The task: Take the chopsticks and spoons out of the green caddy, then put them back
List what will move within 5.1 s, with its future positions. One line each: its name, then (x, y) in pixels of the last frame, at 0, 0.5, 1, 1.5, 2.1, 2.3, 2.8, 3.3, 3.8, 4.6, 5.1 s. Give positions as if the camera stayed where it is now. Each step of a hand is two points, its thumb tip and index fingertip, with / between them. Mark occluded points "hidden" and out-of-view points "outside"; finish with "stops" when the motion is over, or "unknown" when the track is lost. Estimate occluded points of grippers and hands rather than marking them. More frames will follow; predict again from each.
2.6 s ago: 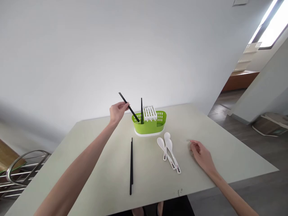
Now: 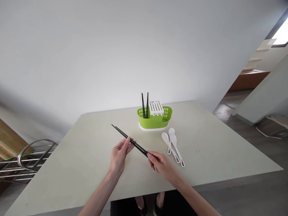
pair of black chopsticks: (131, 141) (133, 141) (134, 141) (134, 136) (134, 101) (137, 104) stops
long white spoon: (177, 149) (177, 149) (177, 149) (177, 149) (177, 149) (177, 149) (177, 149) (177, 149) (177, 149) (160, 121) (135, 111)
left hand: (130, 138)/(132, 139) (135, 140)/(136, 141) (136, 141)/(137, 141) (132, 133)/(133, 136) (136, 100)/(132, 101) (139, 104)/(136, 105) (139, 108)/(137, 108) (124, 115)/(121, 115) (102, 134)/(100, 135) (104, 136)/(104, 137) (101, 136)/(102, 137)
right hand: (147, 154)/(142, 157) (148, 154)/(145, 160) (151, 151)/(152, 162) (156, 150)/(152, 152) (192, 141)/(190, 139) (192, 140)/(190, 139) (192, 139)/(190, 140) (192, 140)/(190, 140) (180, 138)/(181, 137) (160, 107)/(165, 112) (137, 104)/(141, 106)

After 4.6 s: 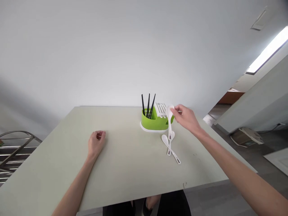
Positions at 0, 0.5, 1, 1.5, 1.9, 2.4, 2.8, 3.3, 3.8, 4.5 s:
long white spoon: (170, 122) (144, 110) (142, 112) (145, 113) stops
short white spoon: (170, 144) (170, 144) (170, 144) (170, 144) (171, 141) (171, 132) (160, 101) (150, 110) (146, 114) (145, 113)
right hand: (171, 109)/(174, 114) (147, 103)/(149, 106) (145, 113)/(144, 111) (163, 123)/(162, 122) (173, 133)/(175, 129) (174, 121)/(173, 123) (172, 90)/(165, 87) (154, 107)/(152, 108) (149, 115)/(147, 114) (169, 132)/(166, 131)

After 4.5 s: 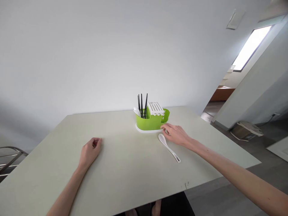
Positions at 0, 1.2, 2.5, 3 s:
pair of black chopsticks: (142, 106) (142, 106) (142, 106) (156, 102)
pair of black chopsticks: (139, 105) (139, 105) (139, 105) (153, 102)
long white spoon: (137, 112) (137, 112) (137, 112) (152, 107)
short white spoon: (138, 114) (138, 114) (138, 114) (153, 109)
long white spoon: (168, 148) (144, 106) (143, 116) (159, 112)
green utensil caddy: (151, 120) (151, 120) (152, 120) (163, 116)
right hand: (164, 130)/(161, 130) (144, 101)/(142, 100) (152, 119)/(151, 106) (168, 115)/(166, 103)

